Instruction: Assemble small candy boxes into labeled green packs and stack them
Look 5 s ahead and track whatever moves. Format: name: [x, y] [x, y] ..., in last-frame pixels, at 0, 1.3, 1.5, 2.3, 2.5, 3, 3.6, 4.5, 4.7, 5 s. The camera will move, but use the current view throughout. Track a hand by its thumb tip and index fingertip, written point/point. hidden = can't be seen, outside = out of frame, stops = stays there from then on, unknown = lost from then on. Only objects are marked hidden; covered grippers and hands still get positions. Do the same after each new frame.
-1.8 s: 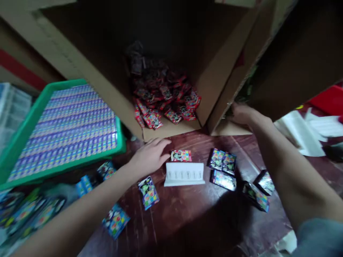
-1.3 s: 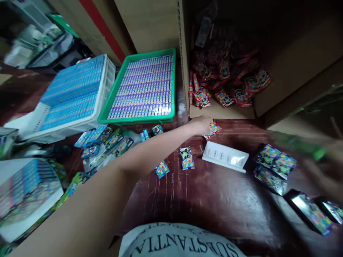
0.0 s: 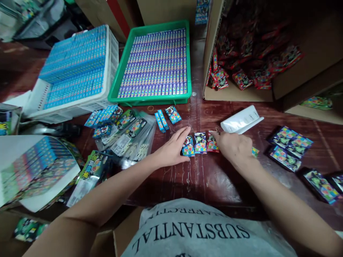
red candy box: [213, 142] [206, 143] stops
green printed pack with barcode label: hidden [141, 146] [139, 154] [167, 168] [171, 169] [166, 170] [172, 180] [170, 182] [171, 184] [167, 185]
left hand: [188, 159]/[191, 128] [145, 145]/[135, 136] [141, 157]/[141, 151] [170, 161]/[171, 156] [174, 160]/[172, 154] [157, 158]/[145, 144] [162, 161]/[165, 156] [163, 156]/[166, 157] [166, 165]/[170, 163] [165, 163]/[175, 157]
right hand: [212, 135]/[221, 142] [159, 161]/[153, 153] [152, 154]/[150, 138] [180, 160]/[182, 152] [177, 157]/[181, 163] [176, 169]/[178, 152] [181, 157]/[177, 155] [176, 157]/[178, 159] [186, 165]/[184, 161] [190, 161]/[183, 138]

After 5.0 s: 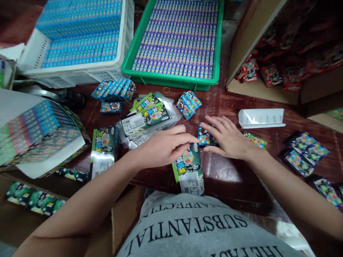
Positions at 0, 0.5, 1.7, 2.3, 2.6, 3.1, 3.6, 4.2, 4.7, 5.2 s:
red candy box: [229, 134] [229, 134] [229, 134] [229, 134] [229, 134] [210, 161] [220, 164] [216, 166] [219, 166] hidden
blue candy box: [206, 135] [201, 144] hidden hidden hidden hidden hidden hidden hidden hidden
green candy box: [256, 141] [256, 141] [256, 141] [256, 141] [256, 141] [256, 141] [256, 141] [256, 141] [256, 141] [244, 149]
green printed pack with barcode label: [189, 169] [152, 172] [171, 167] [173, 167] [173, 165] [176, 165] [175, 162] [181, 163] [184, 161] [185, 161]
left hand: [187, 147]/[199, 143] [134, 147]/[141, 154] [149, 152]/[151, 156] [150, 153]/[153, 156] [150, 152]/[152, 154] [152, 152]/[154, 155] [155, 148]/[156, 150] [158, 147]/[160, 150] [167, 143]/[166, 147] unknown
right hand: [205, 150]/[201, 125] [203, 155]/[198, 135] [205, 175]/[197, 154] [199, 181]/[198, 150] [221, 155]/[224, 126] [211, 174]/[202, 152] [219, 178]/[211, 155] [215, 182]/[211, 159] [217, 184]/[216, 159] [241, 147]/[244, 132]

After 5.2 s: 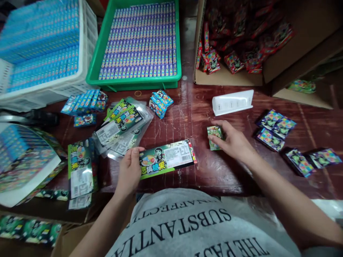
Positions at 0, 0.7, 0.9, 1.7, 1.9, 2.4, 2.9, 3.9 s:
green candy box: [215, 138] [192, 154] [199, 140] hidden hidden hidden hidden hidden
green printed pack with barcode label: [162, 160] [162, 159] [162, 157] [181, 144] [180, 165] [183, 156] [177, 156] [183, 149]
white sticker sheet: [233, 102] [233, 102] [233, 102] [233, 102] [233, 102] [233, 102] [233, 102] [220, 110]
right hand: [212, 136]/[214, 122] [191, 142]/[193, 136] [199, 133]/[201, 126] [197, 135]/[198, 120] [192, 145]/[194, 131] [197, 141]/[194, 136] [186, 134]/[187, 135] [232, 101]/[232, 97]

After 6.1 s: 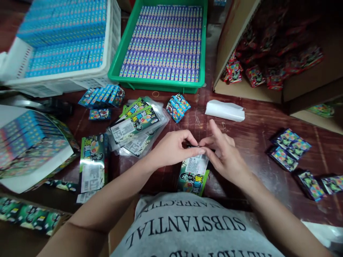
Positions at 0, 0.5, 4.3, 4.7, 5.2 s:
green printed pack with barcode label: [193, 171] [178, 143] [123, 188] [56, 255] [37, 203]
left hand: [202, 153]/[199, 148] [157, 146]/[155, 131] [118, 190]/[118, 190] outside [32, 200]/[10, 211]
right hand: [204, 150]/[211, 120] [233, 160]/[229, 151] [99, 215]/[102, 212] outside/[22, 246] [88, 158]/[80, 134]

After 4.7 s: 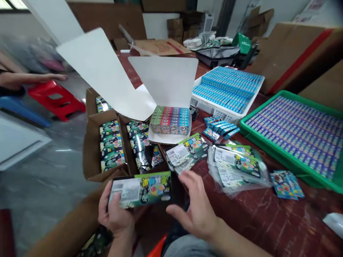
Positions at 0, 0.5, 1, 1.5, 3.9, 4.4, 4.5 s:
green printed pack with barcode label: [141, 191] [164, 152] [189, 143] [189, 143] hidden hidden hidden
blue candy box: hidden hidden hidden [291, 178] [302, 228] stops
left hand: [123, 190]/[114, 182] [173, 151]/[161, 147] [248, 174]/[247, 161] [247, 173]/[245, 160] [263, 123]/[256, 121] [265, 124]/[268, 118] [266, 124]/[269, 117]
right hand: [172, 209]/[179, 179] [211, 156]/[218, 139] [250, 192]/[239, 185] [293, 184]/[298, 179] [284, 145]/[286, 142] [290, 142]/[291, 140] [295, 145]/[292, 140]

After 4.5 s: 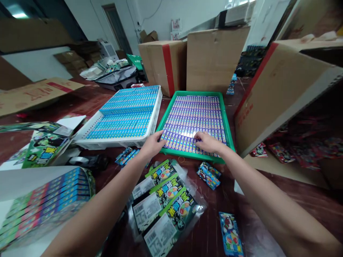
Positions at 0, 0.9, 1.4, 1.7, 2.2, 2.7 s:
row of purple candy boxes: [179, 142] [177, 146] [181, 144] [178, 149] [190, 131] hidden
left hand: [167, 141]/[169, 131] [174, 145]/[165, 136] [177, 144]/[167, 130] [176, 146]/[167, 135] [184, 129]/[179, 124] unknown
right hand: [196, 143]/[195, 139] [191, 149]/[191, 145] [195, 144]/[191, 141] [189, 154]/[190, 144] [203, 126]/[202, 122] [257, 149]/[251, 149]

